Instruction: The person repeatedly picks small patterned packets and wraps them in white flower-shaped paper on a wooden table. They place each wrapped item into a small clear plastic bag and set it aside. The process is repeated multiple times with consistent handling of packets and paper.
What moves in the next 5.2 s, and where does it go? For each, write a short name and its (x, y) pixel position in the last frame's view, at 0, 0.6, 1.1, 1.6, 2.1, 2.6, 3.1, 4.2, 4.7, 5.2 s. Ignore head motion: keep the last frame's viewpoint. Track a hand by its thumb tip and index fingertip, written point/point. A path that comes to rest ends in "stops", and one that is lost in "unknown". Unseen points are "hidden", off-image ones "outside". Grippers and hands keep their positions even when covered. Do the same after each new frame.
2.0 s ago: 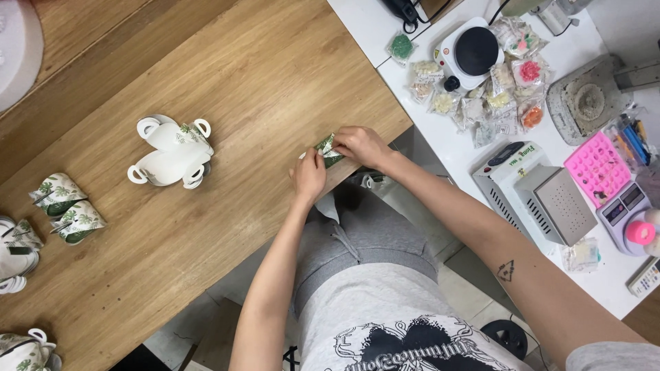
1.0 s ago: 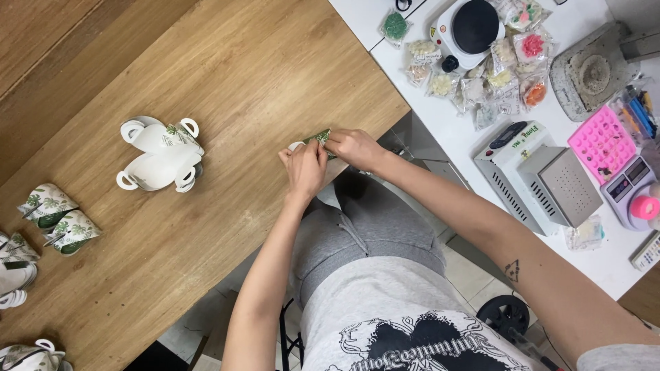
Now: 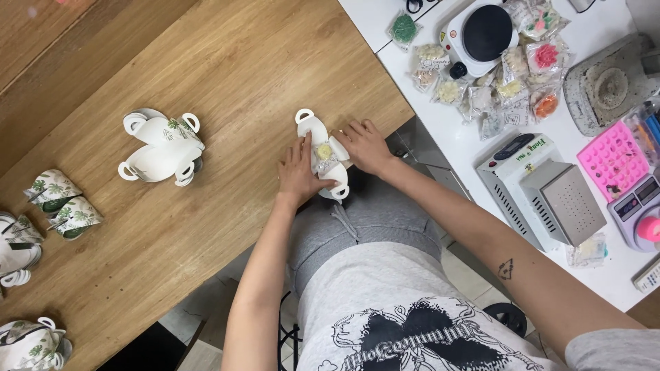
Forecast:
leaf-patterned folding paper box: (323, 157) (327, 161) (329, 167) (326, 169) (160, 190) (136, 182) (161, 177) (148, 250) (144, 239) (110, 264)
yellow flower candle in clear bag: (325, 155) (346, 147) (558, 54) (527, 41) stops
left hand: (335, 183)/(308, 132) (334, 192)/(304, 129) (334, 193)/(298, 139) (304, 153)/(298, 146) (150, 190)/(134, 202) (167, 166)/(132, 176) (196, 160)/(138, 165) (144, 240)/(110, 256) (143, 238)/(125, 245) (105, 247)/(107, 242)
right hand: (346, 150)/(335, 129) (355, 163)/(356, 133) (544, 63)/(579, 49) (485, 75)/(504, 56) (413, 80)/(419, 59) (345, 114)/(343, 96) (342, 122)/(340, 103) (338, 130)/(338, 115) (342, 133)/(340, 122) (347, 136)/(346, 129)

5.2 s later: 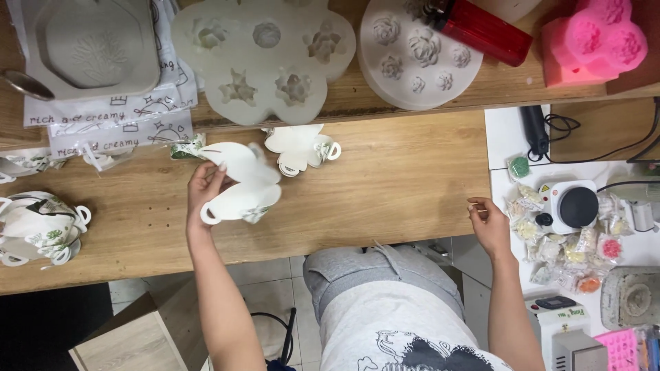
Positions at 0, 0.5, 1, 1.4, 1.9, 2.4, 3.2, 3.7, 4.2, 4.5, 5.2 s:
leaf-patterned folding paper box: (241, 183) (290, 138) (284, 133) (307, 113) stops
leaf-patterned folding paper box: (187, 147) (187, 147) (187, 147) (192, 155) (330, 196) (491, 221) (406, 176) stops
left hand: (229, 165)/(229, 162) (272, 130)/(266, 121) (275, 127)/(254, 117) (214, 151)/(172, 149) (323, 206)/(300, 175) (453, 242)/(484, 172) (390, 175)/(389, 180) (397, 169)/(392, 170) (404, 173)/(400, 175) (406, 178)/(403, 178) (396, 167)/(389, 168)
right hand: (471, 206)/(471, 201) (471, 208)/(470, 203) (470, 210)/(471, 204) (470, 213)/(471, 206) (441, 197)/(438, 187) (500, 206)/(497, 190) (414, 187)/(415, 181) (413, 185)/(419, 174) (419, 188)/(420, 176) (422, 186)/(417, 175) (423, 189)/(425, 187)

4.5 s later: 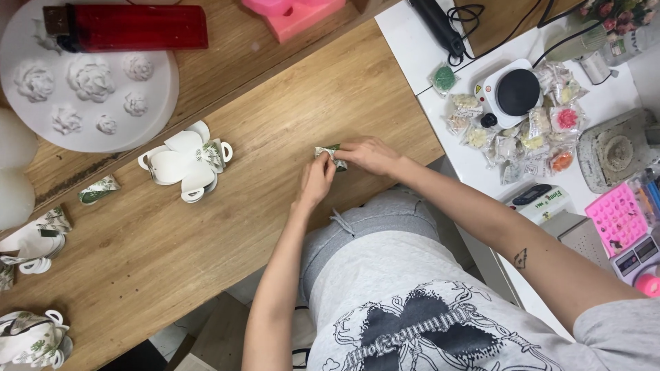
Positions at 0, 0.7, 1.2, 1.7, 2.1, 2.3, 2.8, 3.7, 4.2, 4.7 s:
leaf-patterned folding paper box: (331, 158) (332, 160) (329, 163) (329, 160) (328, 157) (327, 158) (323, 157) (328, 153) (359, 161) (443, 175)
cream flower candle in clear bag: hidden hidden hidden hidden (324, 159) (324, 159) (324, 159) (339, 162) (452, 151) (573, 145)
left hand: (331, 162)/(329, 162) (313, 157)/(310, 160) (321, 167)/(308, 141) (307, 147)/(302, 135) (305, 156)/(312, 149) (313, 155)/(315, 149) (322, 166)/(307, 141) (328, 177)/(315, 139) (352, 183)/(339, 141) (417, 184)/(423, 148)
right hand: (348, 163)/(337, 156) (354, 163)/(357, 160) (341, 173)/(341, 153) (338, 167)/(338, 153) (343, 164)/(346, 155) (339, 163)/(343, 156) (338, 168)/(335, 147) (341, 172)/(344, 152) (444, 161)/(444, 151) (517, 153)/(541, 135)

